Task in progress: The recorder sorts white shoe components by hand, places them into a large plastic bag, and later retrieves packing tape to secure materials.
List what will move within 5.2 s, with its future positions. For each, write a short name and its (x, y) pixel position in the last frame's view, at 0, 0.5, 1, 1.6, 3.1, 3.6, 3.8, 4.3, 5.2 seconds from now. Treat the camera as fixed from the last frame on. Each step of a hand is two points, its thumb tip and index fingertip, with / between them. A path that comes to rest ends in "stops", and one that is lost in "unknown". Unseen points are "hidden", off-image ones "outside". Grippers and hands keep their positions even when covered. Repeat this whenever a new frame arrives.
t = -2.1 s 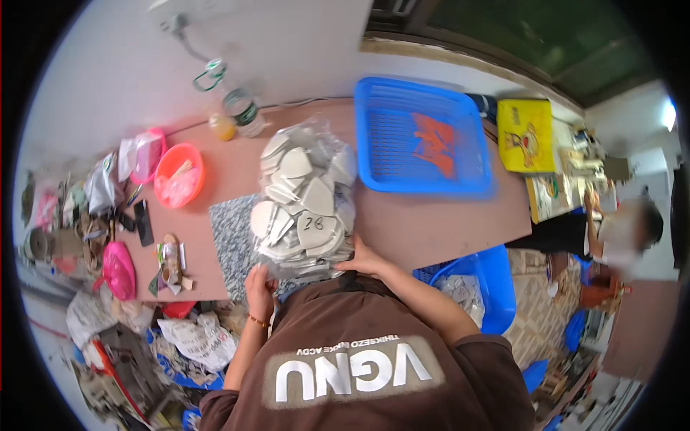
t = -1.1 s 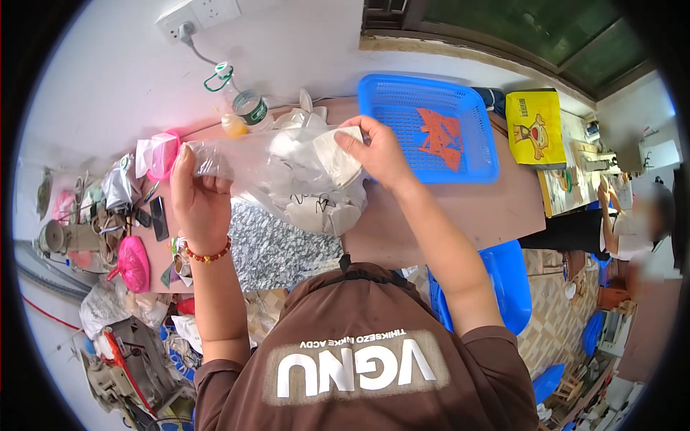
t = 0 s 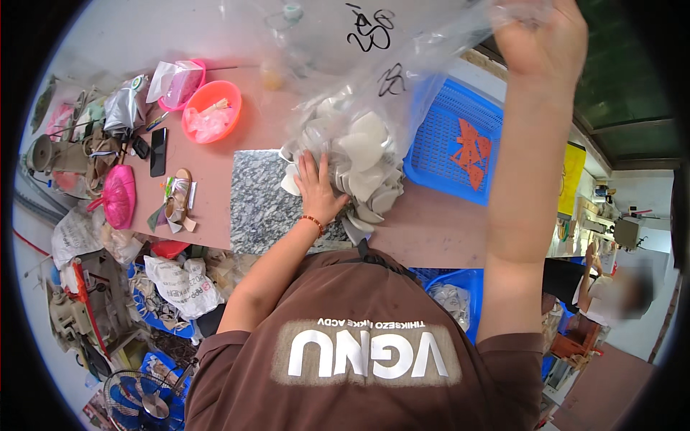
large clear plastic bag: (377, 70) (504, 135) (512, 217) (356, 189) (456, 297) stops
pile of white shoe pieces: (347, 156) (333, 159) (335, 148) (358, 136) (332, 148) (332, 127) stops
small bottle of yellow liquid: (272, 75) (272, 75) (272, 75) (272, 75) (272, 75) (272, 75) (272, 75) (272, 75) (204, 68)
left hand: (346, 198)/(322, 154) (326, 176)/(311, 128) (361, 234)/(343, 181) (368, 187)/(386, 193) (330, 220)/(330, 193) (330, 187)/(337, 163) (333, 193)/(342, 161) (315, 112)/(295, 89) (215, 63)/(204, 62)

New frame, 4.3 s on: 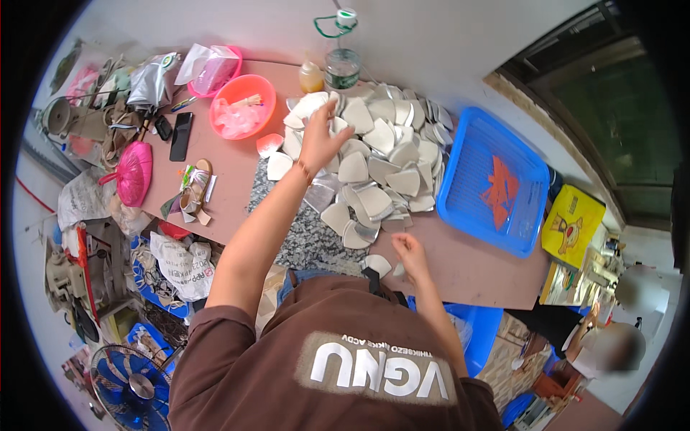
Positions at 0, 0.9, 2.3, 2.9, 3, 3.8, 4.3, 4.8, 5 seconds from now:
small bottle of yellow liquid: (310, 77) (240, 60) (246, 66) stops
clear water bottle with green label: (343, 59) (343, 59) (274, 47) (268, 57) stops
white and silver shoe piece: (375, 265) (375, 265) (381, 268) (393, 233) (385, 230) (395, 249) (400, 249) (393, 251) (389, 254)
left hand: (352, 131)/(334, 102) (252, 55)/(241, 51) (278, 60)/(236, 52) (393, 246)/(401, 230) (383, 225)/(388, 216) (385, 252)/(385, 230) (384, 259)/(397, 234) (386, 249)/(388, 243) (380, 238)/(387, 239)
right hand: (393, 241)/(392, 238) (376, 240)/(382, 234) (376, 270)/(388, 262) (428, 217)/(400, 219) (422, 224)/(398, 226) (399, 248)/(400, 243) (398, 249)/(401, 250) stops

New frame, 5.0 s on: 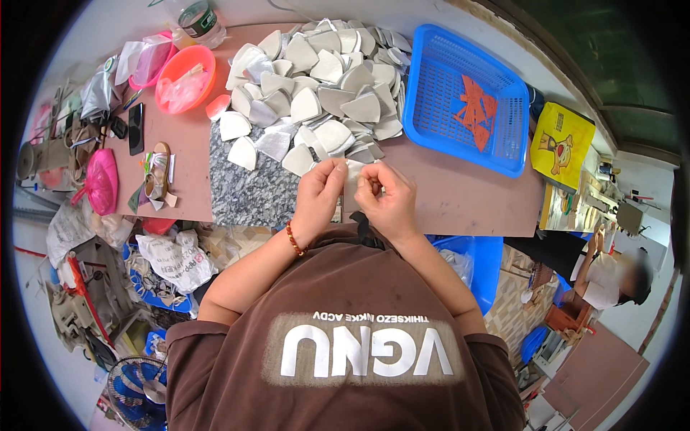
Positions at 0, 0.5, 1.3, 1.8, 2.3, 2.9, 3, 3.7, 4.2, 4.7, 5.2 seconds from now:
white and silver shoe piece: (349, 178) (316, 174) (248, 184) stops
white and silver shoe piece: hidden hidden (328, 133) (338, 141) (339, 147) (339, 182) (340, 182) (343, 184) (326, 179) (328, 169) (388, 187)
left hand: (342, 167)/(351, 169) (291, 155)/(302, 150) (245, 189)/(237, 182) (308, 188)/(309, 181) (346, 160)/(340, 135) (354, 197)/(351, 150) (353, 198)/(351, 151) (345, 189)/(358, 192) (319, 162)/(336, 165) (315, 167)/(324, 159) (322, 196)/(321, 178)
right hand: (362, 180)/(365, 178) (375, 219)/(376, 215) (335, 144)/(339, 127) (351, 143)/(352, 135) (352, 171)/(354, 161) (364, 182)/(361, 181) (364, 183)/(363, 182) (352, 191)/(357, 192) (349, 231)/(349, 230) (392, 213)/(396, 210) (396, 188)/(388, 185)

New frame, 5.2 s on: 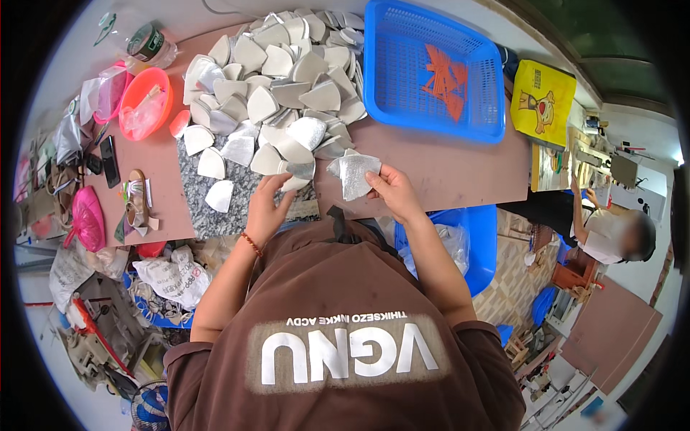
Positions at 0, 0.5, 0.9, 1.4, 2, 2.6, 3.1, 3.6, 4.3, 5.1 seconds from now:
white and silver shoe piece: (219, 196) (219, 196) (219, 197) (235, 207) (231, 206) (237, 207) (233, 206) hidden hidden hidden
white and silver shoe piece: (357, 176) (387, 186) (359, 184) (341, 194) (253, 212) (237, 205) (234, 203) (219, 208) stops
white and silver shoe piece: (301, 170) (301, 170) (301, 170) (301, 170) (301, 170) (301, 170) (300, 170) (279, 187) (259, 204) (265, 206)
left hand: (293, 195)/(289, 177) (265, 216)/(263, 209) (218, 198)/(204, 188) (235, 207)/(229, 201) (234, 204)/(220, 189) (233, 209)/(232, 202) (228, 208)/(216, 193) (266, 193)/(272, 177) (266, 209)/(269, 186) (263, 214)/(267, 186)
right hand: (368, 174)/(360, 172) (396, 188)/(395, 186) (367, 188)/(367, 184) (349, 196)/(353, 180) (256, 206)/(252, 193) (301, 199)/(303, 191) (307, 175)/(311, 162) (302, 180)/(301, 174) (278, 200)/(281, 191) (272, 203)/(275, 203)

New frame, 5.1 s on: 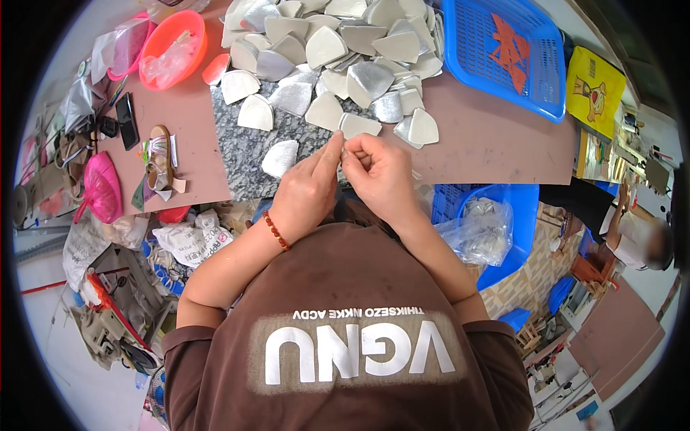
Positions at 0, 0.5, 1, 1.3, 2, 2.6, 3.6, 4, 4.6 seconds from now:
white and silver shoe piece: (342, 156) (335, 153) (333, 157) (333, 161) (340, 146) (338, 151) (325, 154) (333, 176) (308, 136)
left hand: (330, 169)/(341, 134) (330, 156)/(343, 143) (330, 158)/(336, 151) (325, 156)/(341, 155) (331, 165)/(335, 139) (334, 162)/(343, 147) (308, 147)/(320, 131) (324, 160)/(331, 138) (293, 133)/(296, 118)
right hand: (344, 156)/(347, 156) (339, 152)/(351, 154) (343, 160)/(348, 161) (345, 162)/(348, 164) (345, 154)/(349, 155) (350, 159)/(356, 162) (347, 180)/(348, 172) (337, 166)/(335, 155) (377, 209)/(379, 199)

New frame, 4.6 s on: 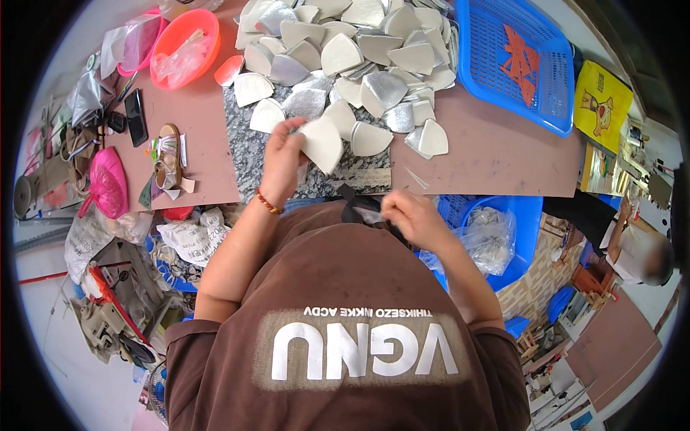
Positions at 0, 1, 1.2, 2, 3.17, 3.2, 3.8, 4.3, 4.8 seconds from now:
large clear plastic bag: (474, 242) (474, 242) (474, 242) (474, 242) (474, 242) (474, 242) (474, 242) (474, 242) (550, 265)
white and silver shoe piece: (321, 143) (361, 152) (368, 160) hidden hidden hidden hidden hidden hidden
white and silver shoe piece: (370, 139) (373, 128) (382, 128) (362, 149) (354, 155) (358, 152) (465, 194) (477, 151) (479, 151)
left hand: (306, 139)/(309, 125) (340, 158)/(356, 135) (363, 153)/(370, 139) (342, 170)/(361, 136) (344, 165)/(362, 132) (344, 162)/(361, 131) (444, 169)/(445, 169) (467, 158)/(480, 138) (470, 215)/(485, 202)
right hand: (386, 218)/(389, 209) (378, 141)/(379, 126) (388, 143)/(388, 124) (363, 161)/(360, 162) (360, 158)/(361, 157) (357, 158)/(360, 156) (467, 220)/(471, 222) (470, 250)/(466, 251) (498, 260)/(494, 259)

